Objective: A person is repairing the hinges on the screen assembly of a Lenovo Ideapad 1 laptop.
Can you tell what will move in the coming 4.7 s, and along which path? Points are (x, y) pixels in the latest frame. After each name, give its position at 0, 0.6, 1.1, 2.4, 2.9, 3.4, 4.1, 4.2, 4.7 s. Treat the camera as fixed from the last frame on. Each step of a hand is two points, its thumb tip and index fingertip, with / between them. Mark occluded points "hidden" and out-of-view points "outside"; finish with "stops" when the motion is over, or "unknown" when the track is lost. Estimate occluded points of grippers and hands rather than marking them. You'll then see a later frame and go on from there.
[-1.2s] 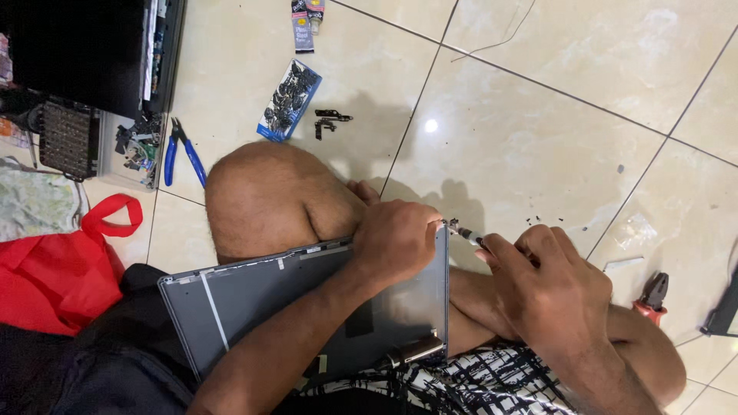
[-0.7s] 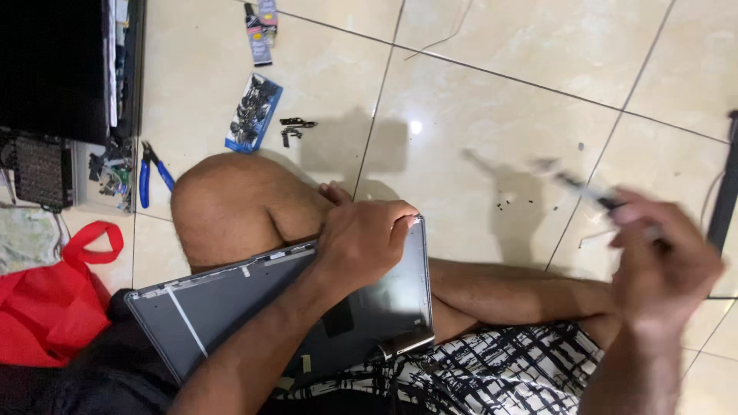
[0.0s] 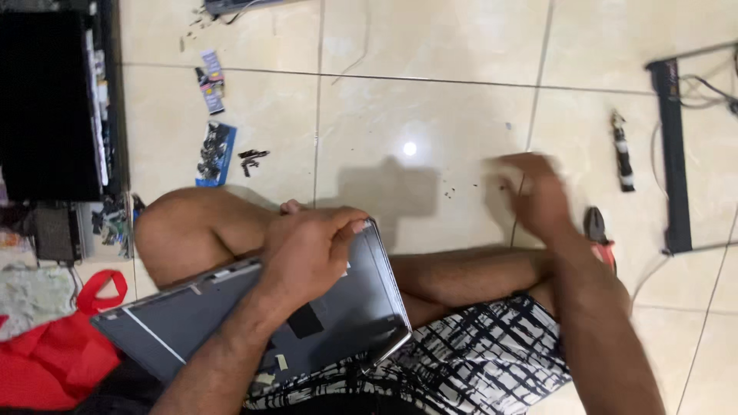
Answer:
gray laptop lid: (265, 318) (365, 80) (380, 107) (400, 125) (406, 125) (404, 123) stops
black display cable with yellowish tape: (266, 376) hidden hidden (355, 164) (359, 160) (359, 160) (355, 166) (360, 175) (360, 208)
left hand: (359, 221)/(367, 219) outside/(498, 10) (483, 40)/(484, 47) (309, 169)/(306, 174) (337, 170)/(346, 169) (343, 164)/(344, 155) (339, 164)/(338, 154) (336, 159)/(337, 151) (335, 167)/(340, 158)
right hand: (509, 175)/(509, 159) (472, 207)/(464, 205) (485, 202)/(475, 195) (483, 212)/(483, 204) (381, 173)/(379, 156) (372, 172)/(374, 162) (362, 174)/(366, 171) (365, 179)/(369, 175) (354, 228)/(366, 209)

